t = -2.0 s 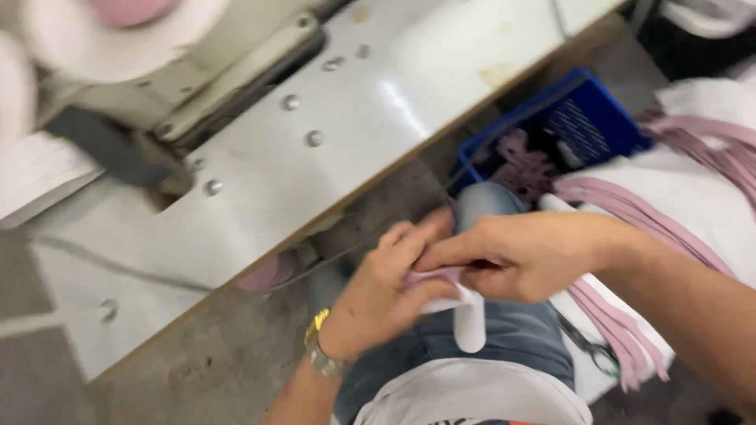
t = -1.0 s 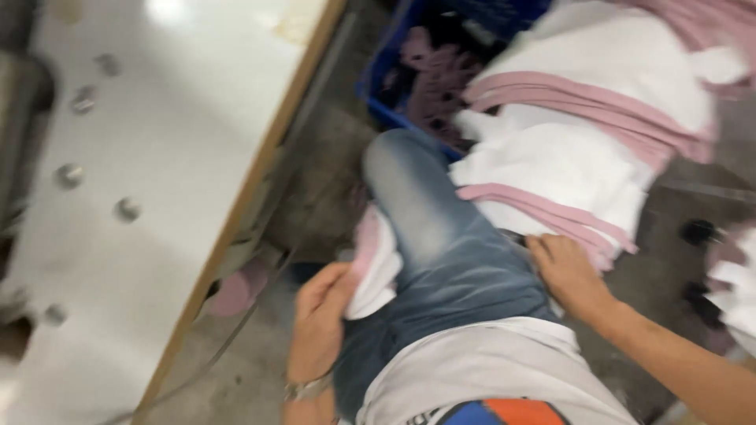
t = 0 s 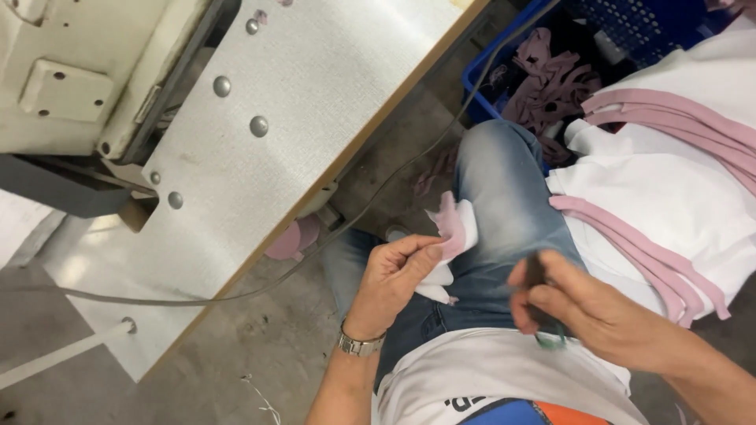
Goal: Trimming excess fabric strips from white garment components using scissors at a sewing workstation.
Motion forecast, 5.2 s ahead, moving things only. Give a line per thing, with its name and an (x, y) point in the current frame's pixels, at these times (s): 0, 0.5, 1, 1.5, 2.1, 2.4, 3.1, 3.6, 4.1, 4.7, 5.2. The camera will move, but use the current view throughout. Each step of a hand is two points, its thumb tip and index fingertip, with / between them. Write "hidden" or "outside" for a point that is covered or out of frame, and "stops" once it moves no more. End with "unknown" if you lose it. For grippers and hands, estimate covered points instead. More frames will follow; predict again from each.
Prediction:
scissors with green and black handles: (543, 305) (493, 282) (500, 276) (508, 304) (502, 320) (493, 319) (483, 319) (486, 339) (486, 357) (488, 350) (567, 271)
white fabric piece with pink trim: (452, 244) (446, 249) (455, 252) (457, 290) (450, 303) (443, 309) (429, 303) (427, 314) (431, 334) (430, 311) (424, 345)
left hand: (436, 248)/(450, 248) (424, 248)/(435, 263) (450, 266)/(446, 277) (456, 318)/(447, 332) (450, 352)/(433, 368) (441, 347)/(435, 321) (417, 331)/(416, 343) (432, 357)/(421, 376) (435, 384)/(419, 402) (430, 365)/(414, 386) (404, 352)/(401, 372)
right hand: (538, 284)/(511, 280) (471, 283)/(479, 298) (474, 276)/(482, 288) (479, 310)/(492, 315) (477, 317)/(492, 334) (466, 314)/(474, 326) (465, 322)/(467, 320) (458, 338)/(467, 347) (460, 353)/(462, 362) (465, 362)/(458, 354) (562, 251)/(554, 258)

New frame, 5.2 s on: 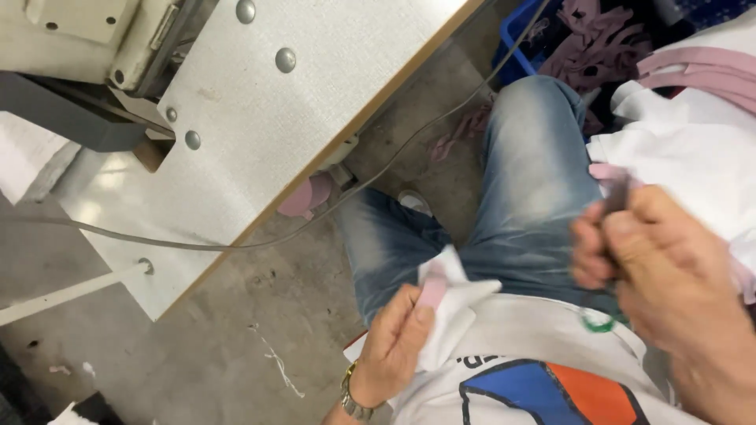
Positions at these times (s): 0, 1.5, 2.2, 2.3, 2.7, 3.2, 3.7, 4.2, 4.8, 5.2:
scissors with green and black handles: (612, 242) (506, 281) (519, 303) (517, 301) (539, 305) outside outside outside outside outside
white fabric piece with pink trim: (446, 307) (464, 249) (467, 276) (469, 272) (444, 276) (499, 210) (563, 132) (567, 136) (639, 119) hidden
small stack of white panels with pink trim: (685, 171) (685, 171) (685, 171) (685, 171) (685, 171) (685, 171) (696, 210) (716, 203) (715, 194) outside
left hand: (426, 312)/(421, 331) (449, 274)/(445, 290) (462, 313)/(452, 319) (460, 305)/(458, 306) (406, 294)/(411, 326) unknown
right hand: (614, 220)/(602, 227) (485, 282)/(492, 281) (498, 296)/(507, 310) (498, 299)/(503, 308) (503, 292)/(519, 299) (689, 252)/(712, 243) (721, 299)/(751, 270) outside (679, 264)/(739, 231) outside

